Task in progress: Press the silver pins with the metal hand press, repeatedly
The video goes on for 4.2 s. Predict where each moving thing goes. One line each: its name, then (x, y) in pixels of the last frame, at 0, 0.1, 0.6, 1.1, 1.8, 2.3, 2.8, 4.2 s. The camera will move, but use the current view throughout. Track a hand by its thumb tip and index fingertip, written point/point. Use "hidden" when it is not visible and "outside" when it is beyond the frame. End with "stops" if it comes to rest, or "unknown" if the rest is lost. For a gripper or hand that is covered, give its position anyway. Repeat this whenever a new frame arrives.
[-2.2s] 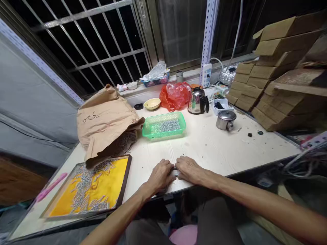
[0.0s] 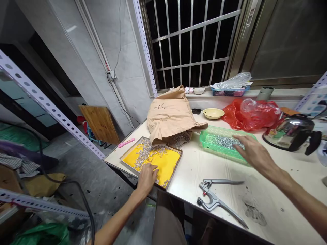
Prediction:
metal hand press: (216, 197) (216, 197) (216, 197) (216, 197) (216, 197) (216, 189) (215, 186) (213, 186)
left hand: (158, 170)/(159, 169) (153, 170)/(154, 171) (159, 168)/(157, 169) (160, 167)/(155, 169) (182, 177)/(178, 179) (209, 189)/(200, 189) (208, 192)/(200, 191) (204, 189)/(200, 192)
right hand: (233, 143)/(231, 137) (226, 154)/(222, 148) (174, 161)/(171, 162) (157, 164)/(156, 167) (194, 177)/(190, 174) (230, 201)/(230, 203) (228, 195)/(230, 199) (223, 194)/(220, 176)

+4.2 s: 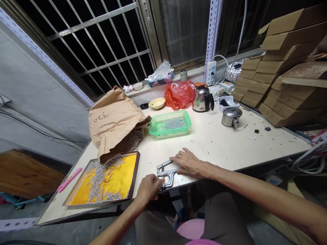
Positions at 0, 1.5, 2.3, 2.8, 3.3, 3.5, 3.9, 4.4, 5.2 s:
metal hand press: (168, 171) (177, 165) (168, 172) (170, 177) (170, 177) (170, 177) (170, 169) stops
left hand: (164, 179)/(161, 184) (180, 166)/(178, 162) (183, 180)/(189, 175) (147, 188)/(150, 186) (110, 180)/(112, 182) (112, 179)/(115, 181) (158, 173)/(159, 178) (165, 172)/(163, 182) (169, 176)/(163, 186)
right hand: (178, 172)/(171, 160) (182, 165)/(182, 161) (161, 173)/(164, 175) (155, 150)/(154, 151) (170, 158)/(168, 155) (177, 175)/(176, 174) (182, 166)/(181, 170) (182, 166)/(181, 169) (182, 169)/(170, 153)

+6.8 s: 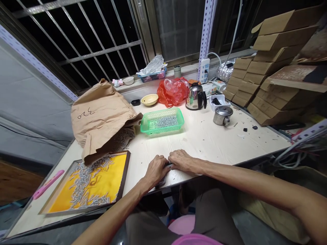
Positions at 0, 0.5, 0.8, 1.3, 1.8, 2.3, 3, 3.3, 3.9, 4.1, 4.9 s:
metal hand press: (168, 167) (159, 173) (159, 175) (154, 182) (155, 172) (159, 172) (161, 172) (161, 172) (162, 171) (162, 172) (169, 169)
left hand: (167, 167)/(167, 166) (178, 181)/(182, 174) (182, 189)/(185, 187) (104, 177)/(107, 177) (103, 166)/(106, 170) (114, 167)/(113, 171) (158, 180)/(151, 187) (159, 181)/(152, 187) unknown
right hand: (171, 167)/(173, 162) (171, 153)/(172, 153) (156, 181)/(157, 182) (145, 138)/(143, 138) (166, 175)/(164, 170) (177, 173)/(173, 175) (177, 172)/(175, 174) (177, 173)/(175, 174) (175, 177)/(167, 155) (175, 176)/(166, 154) (176, 176)/(172, 165)

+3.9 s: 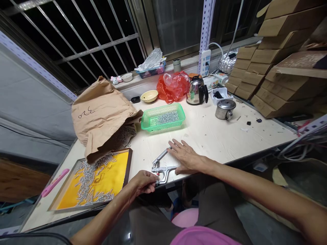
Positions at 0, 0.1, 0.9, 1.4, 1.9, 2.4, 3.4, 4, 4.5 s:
metal hand press: (164, 168) (164, 168) (171, 165) (172, 165) (161, 170) (165, 171) (162, 175) (164, 168) (164, 168)
right hand: (177, 173)/(169, 152) (177, 172)/(168, 151) (179, 173)/(174, 161) (178, 167)/(177, 167) (178, 149)/(178, 151) (157, 183)/(158, 184) (172, 172)/(172, 173) (184, 167)/(181, 170) (183, 168)/(181, 170)

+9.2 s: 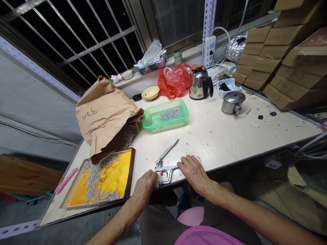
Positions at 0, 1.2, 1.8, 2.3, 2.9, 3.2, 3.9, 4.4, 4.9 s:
metal hand press: (167, 167) (167, 167) (167, 167) (166, 166) (166, 168) (166, 167) (167, 167) (173, 164) (178, 160)
left hand: (154, 179)/(157, 181) (162, 174)/(159, 182) (163, 175)/(159, 181) (164, 174)/(160, 180) (162, 176)/(158, 180) (165, 176)/(159, 180) (164, 174)/(158, 182) (173, 170)/(175, 153) (179, 164)/(182, 159)
right hand: (186, 167)/(182, 169) (187, 167)/(181, 168) (177, 154)/(173, 154) (168, 145)/(168, 147) (170, 147)/(170, 149) (171, 147)/(171, 149) (176, 169)/(169, 155) (181, 170)/(172, 152) (186, 166)/(184, 160)

